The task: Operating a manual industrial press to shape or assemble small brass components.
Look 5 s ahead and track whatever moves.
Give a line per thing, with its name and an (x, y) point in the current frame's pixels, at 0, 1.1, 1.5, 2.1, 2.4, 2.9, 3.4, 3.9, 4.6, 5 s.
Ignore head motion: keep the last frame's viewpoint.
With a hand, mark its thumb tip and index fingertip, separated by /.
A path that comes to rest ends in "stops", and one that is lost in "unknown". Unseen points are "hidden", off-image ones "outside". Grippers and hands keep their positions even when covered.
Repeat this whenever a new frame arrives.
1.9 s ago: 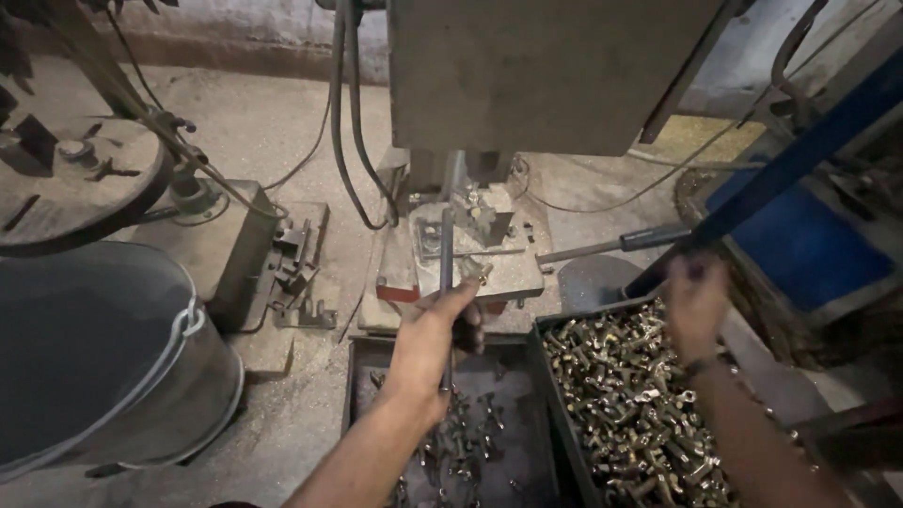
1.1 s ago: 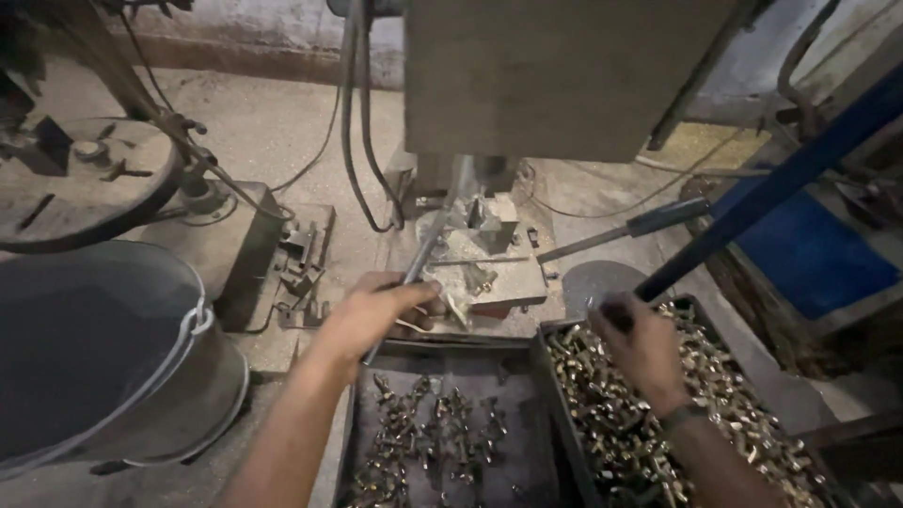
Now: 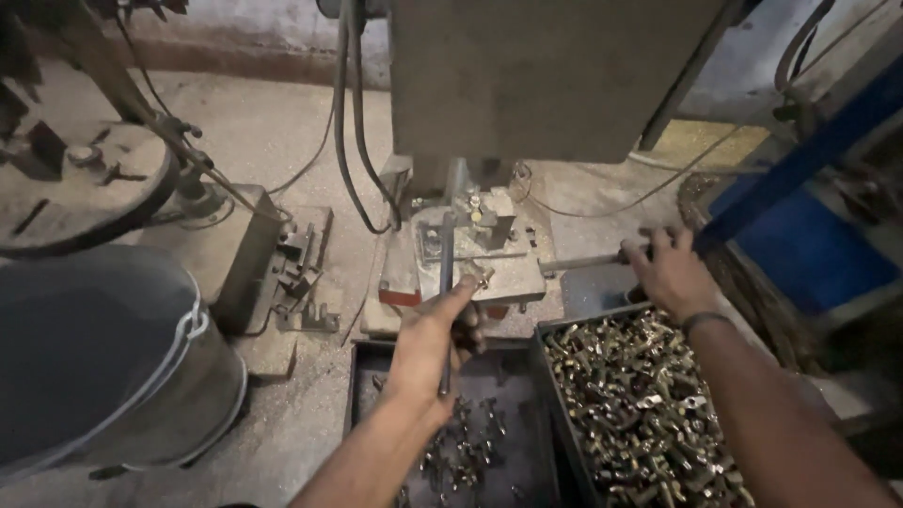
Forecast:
grey steel clamp lever: (446, 299) (407, 291) (405, 291) (445, 305) (446, 303) (450, 302) (441, 306) (395, 286) (404, 291) (446, 305)
press lever with dark grip: (621, 258) (619, 233) (619, 233) (619, 233) (622, 250) (624, 266) (617, 235) stops
small brass fitting: hidden hidden (588, 299) (473, 209) (473, 209) (473, 209) (473, 209) (473, 209) (473, 209) hidden
small brass fitting: hidden hidden hidden hidden hidden hidden hidden hidden (468, 230) (473, 204)
left hand: (469, 287)/(472, 307) (438, 302)/(434, 323) (429, 297)/(439, 307) (472, 300)/(479, 316) (471, 289)/(474, 316) (473, 290)/(476, 313) (461, 300)/(460, 320) (424, 294)/(423, 300) (434, 300)/(437, 307) (472, 296)/(480, 312)
right hand: (630, 246)/(652, 231) (598, 352)/(607, 340) (589, 322)/(586, 305) (527, 227)/(546, 217) (633, 231)/(658, 215) (653, 256)/(658, 239) (614, 390)/(596, 373) (602, 343)/(599, 335) (466, 242)/(472, 225) (615, 207)/(631, 182)

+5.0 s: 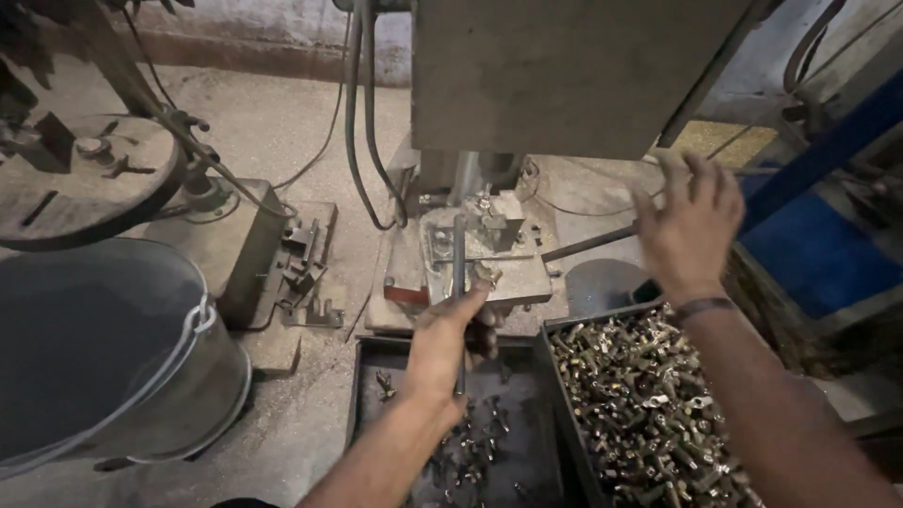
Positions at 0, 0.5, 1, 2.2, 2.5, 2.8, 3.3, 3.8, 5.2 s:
grey steel clamp lever: (459, 302) (458, 293) (460, 296) (421, 280) (418, 279) (419, 279) (418, 285) (458, 301) (452, 285)
press lever with dark grip: (629, 231) (631, 265) (637, 234) (637, 234) (637, 234) (637, 234) (637, 234) (629, 256) (633, 220)
left hand: (485, 293)/(492, 309) (484, 283)/(489, 305) (482, 289)/(487, 310) (445, 289)/(447, 297) (445, 289)/(447, 300) (442, 289)/(447, 299) (446, 296)/(452, 305) (482, 291)/(483, 318) (475, 290)/(474, 314)
right hand: (628, 207)/(645, 182) (639, 259)/(647, 247) (627, 374)/(626, 359) (628, 369)/(634, 371) (616, 382)/(637, 376) (628, 359)/(633, 353) (475, 241)/(479, 225) (647, 227)/(665, 216) (615, 373)/(615, 374)

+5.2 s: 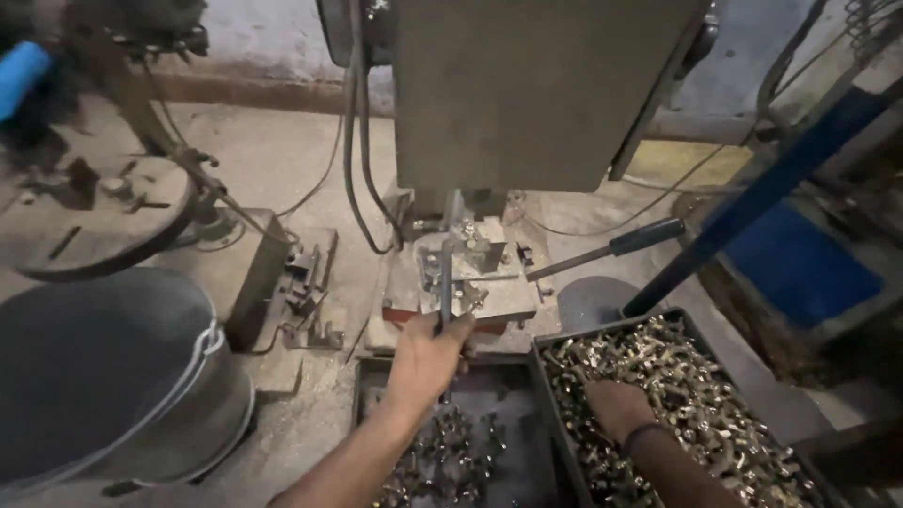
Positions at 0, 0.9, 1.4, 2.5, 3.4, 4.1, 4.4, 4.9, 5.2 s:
grey steel clamp lever: (446, 309) (423, 307) (414, 305) (442, 316) (439, 328) (397, 309) (409, 312) (395, 306) (407, 305)
press lever with dark grip: (608, 250) (608, 250) (608, 250) (599, 282) (599, 264) stops
small brass fitting: hidden (487, 269) (465, 239) (465, 239) (465, 239) hidden hidden hidden hidden
small brass fitting: hidden hidden hidden hidden hidden (471, 268) (454, 279) (465, 274) (467, 250)
left hand: (467, 314)/(465, 336) (443, 326)/(419, 326) (441, 322)/(422, 338) (465, 301)/(465, 331) (459, 329)/(455, 346) (421, 314)/(417, 299) (436, 307)/(445, 291) (419, 310)/(409, 311) (433, 312)/(429, 319)
right hand: (598, 395)/(599, 396) (499, 281)/(502, 270) (509, 262)/(513, 254) (625, 320)/(632, 264) (583, 419)/(584, 409) (474, 297)/(484, 288) (452, 325)/(457, 310) (473, 297)/(478, 289) (472, 274)/(488, 276)

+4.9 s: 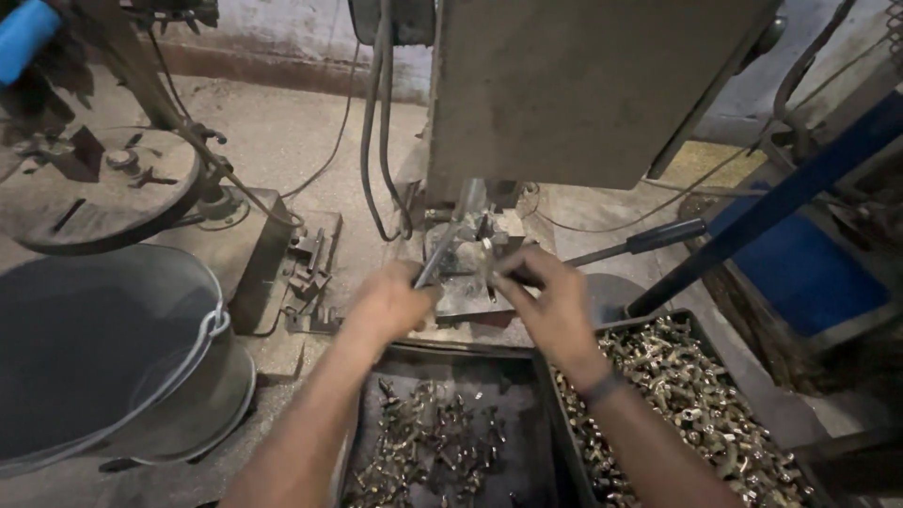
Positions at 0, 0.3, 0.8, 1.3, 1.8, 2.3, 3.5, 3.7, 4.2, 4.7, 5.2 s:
grey steel clamp lever: (416, 289) (428, 288) (471, 308) (470, 306) (472, 303) (418, 281) (440, 299) (444, 300) (470, 313) stops
press lever with dark grip: (625, 248) (625, 248) (625, 248) (631, 273) (632, 273) (631, 249) (631, 249) (631, 249) (631, 249) (630, 277) (633, 261)
small brass fitting: (488, 257) (490, 234) (499, 221) (499, 221) (499, 221) (499, 221) hidden hidden hidden hidden hidden
left hand: (440, 294)/(430, 295) (455, 296)/(450, 303) (497, 293)/(505, 308) (496, 279)/(497, 301) (498, 281)/(503, 299) (444, 289)/(422, 275) (467, 285)/(472, 303) (466, 288)/(469, 302) (492, 288)/(497, 312) (493, 282)/(495, 309) (495, 284)/(493, 302)
right hand: (496, 281)/(501, 272) (494, 258)/(510, 260) (538, 253)/(556, 249) (624, 308)/(663, 255) (660, 301)/(683, 265) (605, 397)/(607, 398) (542, 262)/(547, 250) (498, 306)/(493, 257) (567, 265)/(569, 246) (658, 316)/(667, 253) (651, 308)/(670, 282)

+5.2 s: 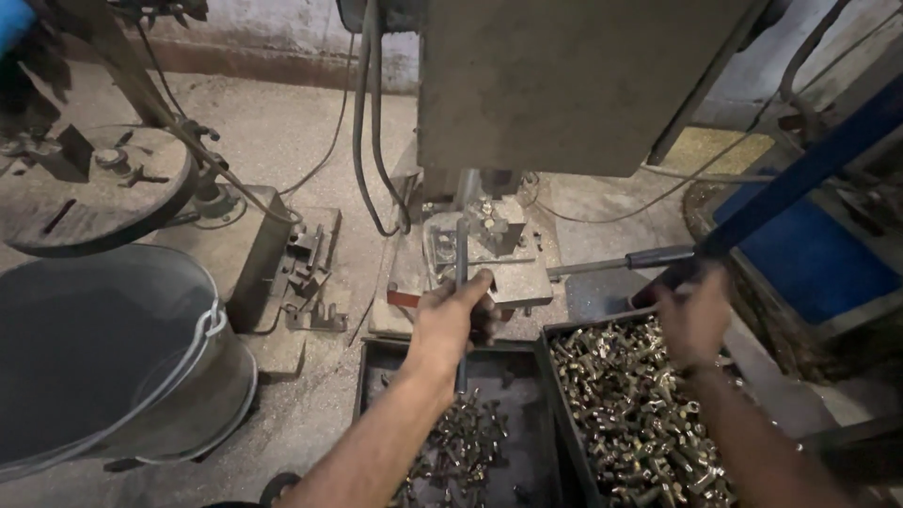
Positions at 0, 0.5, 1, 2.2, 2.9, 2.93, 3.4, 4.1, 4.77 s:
grey steel clamp lever: (461, 302) (422, 282) (415, 285) (459, 307) (459, 303) (456, 304) (410, 285) (408, 285) (415, 288)
small brass fitting: hidden hidden (596, 346) (482, 216) stops
left hand: (485, 274)/(484, 293) (446, 288)/(431, 299) (440, 282)/(428, 286) (481, 284)/(483, 312) (482, 288)/(488, 306) (481, 290)/(487, 307) (434, 294)/(423, 304) (432, 291)/(419, 295) (435, 292)/(421, 290)
right hand: (648, 295)/(667, 267) (588, 393)/(580, 376) (582, 358)/(591, 348) (610, 280)/(645, 236) (640, 331)/(657, 315) (625, 354)/(636, 345) (608, 410)/(611, 409) (605, 394)/(611, 389) (487, 264)/(493, 248)

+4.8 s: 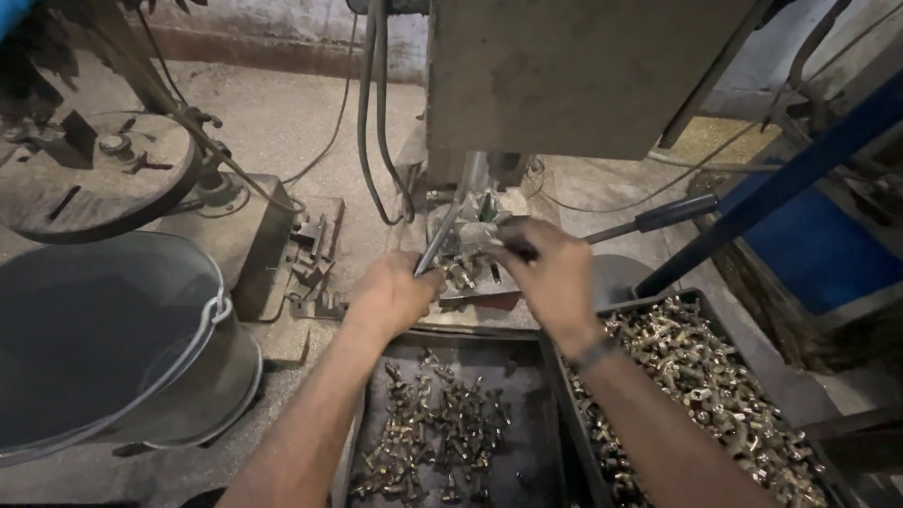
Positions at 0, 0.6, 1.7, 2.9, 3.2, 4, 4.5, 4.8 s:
grey steel clamp lever: (419, 272) (428, 278) (473, 288) (418, 273) (423, 275) (469, 288) stops
press lever with dark grip: (634, 226) (634, 226) (638, 263) (634, 225) (634, 225) (634, 244) (632, 265) (643, 233)
small brass fitting: (490, 240) (496, 206) (496, 206) (496, 206) (496, 206) hidden hidden hidden
small brass fitting: hidden hidden hidden hidden (564, 265) (497, 198) stops
left hand: (439, 277)/(425, 275) (453, 284)/(440, 301) (494, 275)/(501, 297) (443, 277)/(436, 287) (445, 276)/(439, 287) (488, 274)/(496, 298) stops
right hand: (492, 249)/(498, 233) (472, 267)/(481, 243) (638, 262)/(662, 250) (649, 343)/(646, 336) (571, 278)/(570, 266) (641, 242)/(667, 213) (636, 293)/(661, 249) (666, 307)/(682, 288)

